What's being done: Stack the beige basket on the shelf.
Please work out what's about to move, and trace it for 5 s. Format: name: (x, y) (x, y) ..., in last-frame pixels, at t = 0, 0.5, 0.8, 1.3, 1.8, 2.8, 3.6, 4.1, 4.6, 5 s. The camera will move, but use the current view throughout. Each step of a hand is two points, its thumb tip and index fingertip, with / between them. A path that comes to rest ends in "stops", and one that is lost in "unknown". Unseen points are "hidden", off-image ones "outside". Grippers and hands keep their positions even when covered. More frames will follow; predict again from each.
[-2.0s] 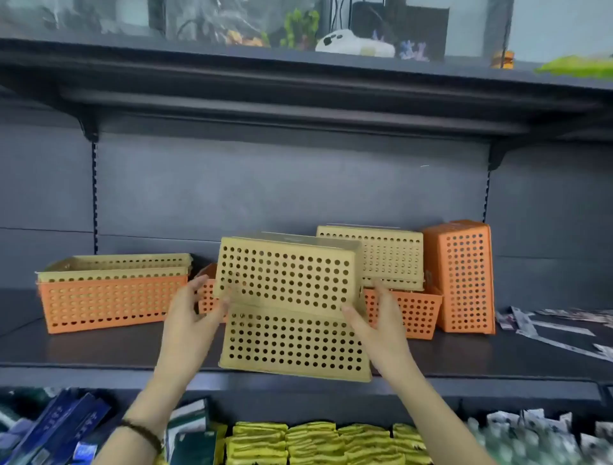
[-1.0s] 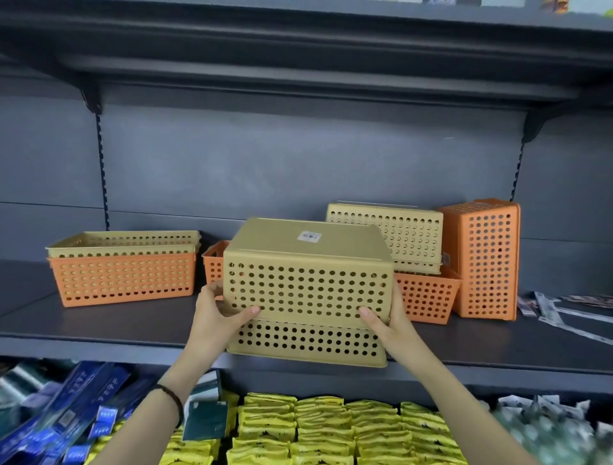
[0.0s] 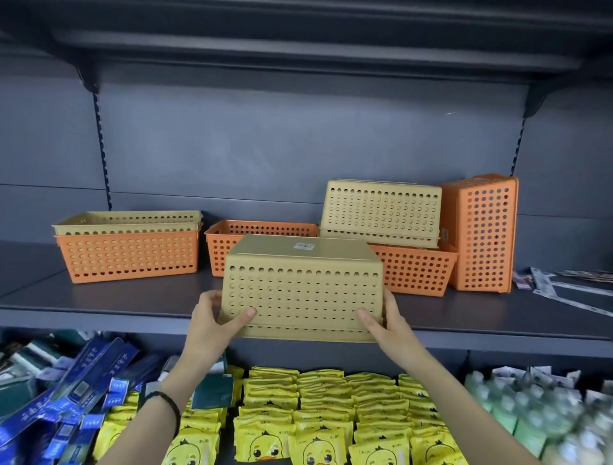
beige perforated basket: (303, 289) (312, 247) (306, 263) (302, 285) (283, 293) (266, 290) stops
beige perforated basket: (303, 303) (315, 266) (309, 259) (303, 252) (283, 259) (267, 259) stops
beige perforated basket: (129, 223) (129, 223) (129, 223) (129, 223) (129, 223) (129, 223) (125, 221) (122, 221) (108, 209) (95, 180)
left hand: (254, 312)/(228, 295) (237, 264)/(230, 242) (231, 232)/(232, 210) (220, 214)/(231, 213) (215, 224)/(224, 232) (160, 246)/(172, 237) (81, 229)/(78, 209) (62, 225)/(64, 217) (58, 223)/(47, 198) (25, 160)/(12, 149)
right hand: (353, 309)/(371, 279) (379, 268)/(394, 238) (396, 246)/(390, 228) (384, 232)/(379, 220) (355, 231)/(345, 237) (253, 227)/(268, 244) (151, 230)/(182, 208) (155, 227)/(175, 230) (149, 210)/(163, 196) (143, 169)/(164, 151)

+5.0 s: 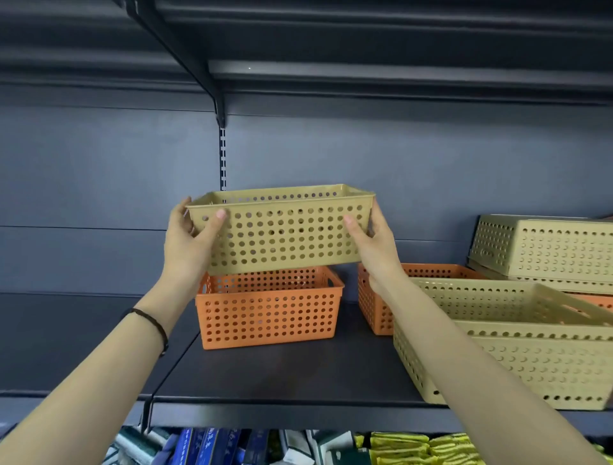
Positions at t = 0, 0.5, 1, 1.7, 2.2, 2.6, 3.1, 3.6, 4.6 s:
beige perforated basket: (282, 230) (432, 237) (526, 272) (495, 298) (498, 298) (489, 310) stops
beige perforated basket: (548, 249) (548, 249) (548, 249) (548, 249) (548, 249) (548, 249) (536, 253) (543, 226) (574, 136)
left hand: (222, 211)/(191, 196) (368, 216)/(330, 192) (489, 247)/(445, 217) (474, 294)/(446, 288) (527, 281)/(511, 278) outside/(568, 307) (600, 247)/(530, 230) (596, 244)/(529, 203) (576, 164)/(576, 134)
right hand: (346, 216)/(359, 194) (534, 208)/(559, 183) outside (607, 306)/(609, 293) outside/(603, 292) outside outside outside outside

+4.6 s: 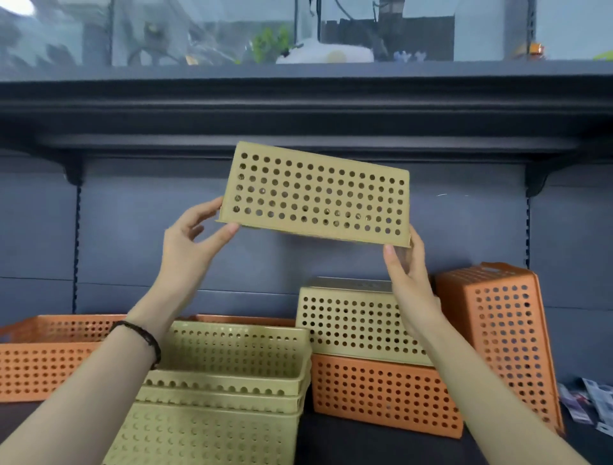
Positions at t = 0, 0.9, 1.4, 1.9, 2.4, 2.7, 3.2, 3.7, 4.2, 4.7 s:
beige perforated basket: (317, 195) (195, 313) (208, 339) (210, 348) stops
beige perforated basket: (362, 323) (362, 323) (362, 323) (362, 323) (362, 323) (383, 318) (394, 285) (404, 237) (398, 267) (270, 246)
left hand: (236, 225)/(228, 198) (93, 265)/(130, 263) (129, 304)/(141, 315) (174, 313)/(181, 318) (338, 300)/(303, 273) (345, 316)/(326, 307) (339, 313)/(322, 263) (342, 265)/(315, 212) (299, 221)/(305, 204) (176, 212)/(202, 190)
right hand: (383, 245)/(399, 219) (302, 277)/(276, 289) (301, 306)/(302, 315) (333, 352)/(340, 335) (428, 340)/(448, 298) (420, 345)/(423, 317) (426, 318)/(444, 271) (442, 268)/(457, 243) (481, 245)/(446, 232) (385, 228)/(371, 222)

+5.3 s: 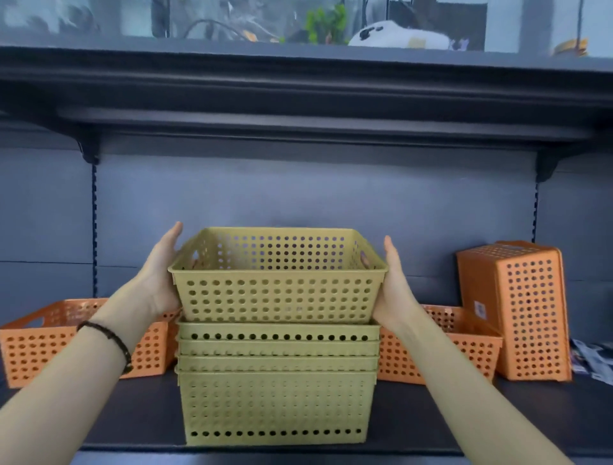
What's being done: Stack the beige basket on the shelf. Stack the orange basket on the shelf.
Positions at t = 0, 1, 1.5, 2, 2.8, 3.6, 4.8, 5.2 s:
beige perforated basket: (277, 407) (277, 407) (276, 407) (216, 413) (125, 406) (120, 410) (63, 378) (82, 359)
beige perforated basket: (277, 364) (277, 364) (276, 364) (214, 369) (124, 363) (119, 365) (62, 341) (81, 327)
beige perforated basket: (277, 348) (277, 348) (276, 347) (213, 353) (115, 348) (108, 348) (42, 329) (65, 315)
beige perforated basket: (278, 332) (278, 332) (277, 332) (212, 337) (105, 332) (96, 332) (24, 316) (50, 303)
beige perforated basket: (278, 275) (278, 307) (278, 306) (211, 309) (103, 303) (96, 305) (39, 292) (61, 283)
orange perforated basket: (81, 340) (81, 340) (81, 340) (81, 340) (81, 340) (72, 343) outside outside
left hand: (181, 221)/(216, 244) (204, 286)/(208, 300) (187, 291)/(216, 316) (99, 297)/(140, 321) outside/(20, 300) (23, 339)/outside outside outside
right hand: (385, 236)/(342, 251) (378, 295)/(355, 303) (376, 292)/(354, 295) (312, 288)/(289, 300) (190, 297)/(225, 278) (151, 323)/(207, 284) (93, 312)/(145, 278) (112, 311)/(149, 286)

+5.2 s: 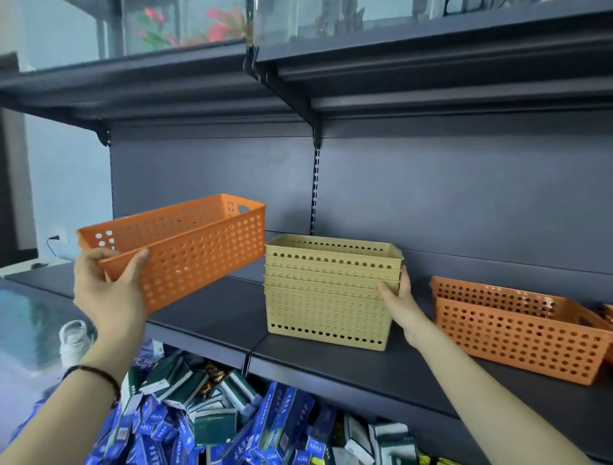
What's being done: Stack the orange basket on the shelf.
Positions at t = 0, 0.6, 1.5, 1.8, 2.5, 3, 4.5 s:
beige perforated basket: (331, 279) (357, 281) stops
beige perforated basket: (332, 268) (376, 271) stops
beige perforated basket: (333, 252) (361, 254) (419, 257) stops
orange perforated basket: (177, 249) (327, 231) (498, 278) (498, 281) (506, 306) (510, 308) (561, 315)
orange perforated basket: (517, 328) (517, 328) (517, 328) (517, 328) (521, 343) (532, 350) (538, 350)
orange perforated basket: (607, 331) (607, 331) (607, 331) (607, 331) (607, 331) outside outside
left hand: (144, 247)/(118, 255) (282, 219)/(267, 210) (474, 250)/(441, 233) (466, 255)/(442, 239) (484, 311)/(437, 285) (495, 326)/(449, 282) (553, 289)/(491, 232)
right hand: (379, 281)/(398, 263) (422, 226)/(416, 208) (600, 298)/(606, 277) (589, 311)/(603, 295) (587, 338)/outside outside (546, 260)/(545, 247)

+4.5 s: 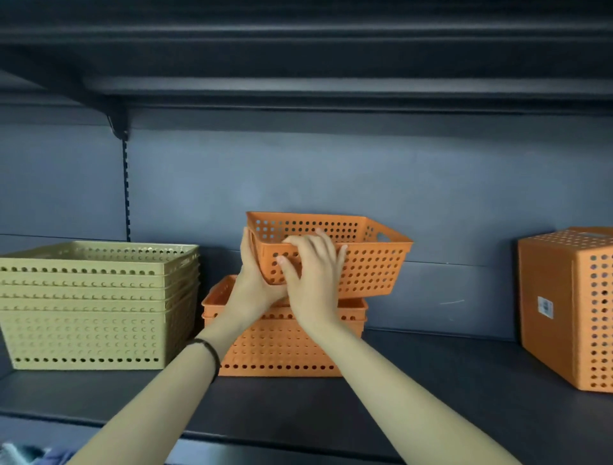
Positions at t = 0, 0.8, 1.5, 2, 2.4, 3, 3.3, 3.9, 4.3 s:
orange perforated basket: (284, 305) (284, 305) (285, 314) (306, 313) stops
orange perforated basket: (283, 345) (283, 345) (283, 348) (303, 346) stops
orange perforated basket: (328, 256) (296, 265) (288, 290) (309, 290) stops
orange perforated basket: (571, 306) (571, 306) (571, 306) (571, 306) (571, 306) outside outside (581, 298) (470, 261)
left hand: (298, 282)/(248, 227) (251, 278)/(238, 250) (213, 270)/(212, 266) (239, 273)/(236, 270) (349, 319)/(345, 305) (569, 334)/(545, 314) (576, 312)/(535, 273) (534, 283)/(502, 262) (407, 234)/(390, 209)
right hand: (282, 253)/(286, 240) (344, 273)/(362, 257) (346, 296)/(357, 282) (374, 306)/(381, 291) (417, 343)/(424, 316) outside outside (574, 295)/(560, 279) (505, 262)/(530, 238)

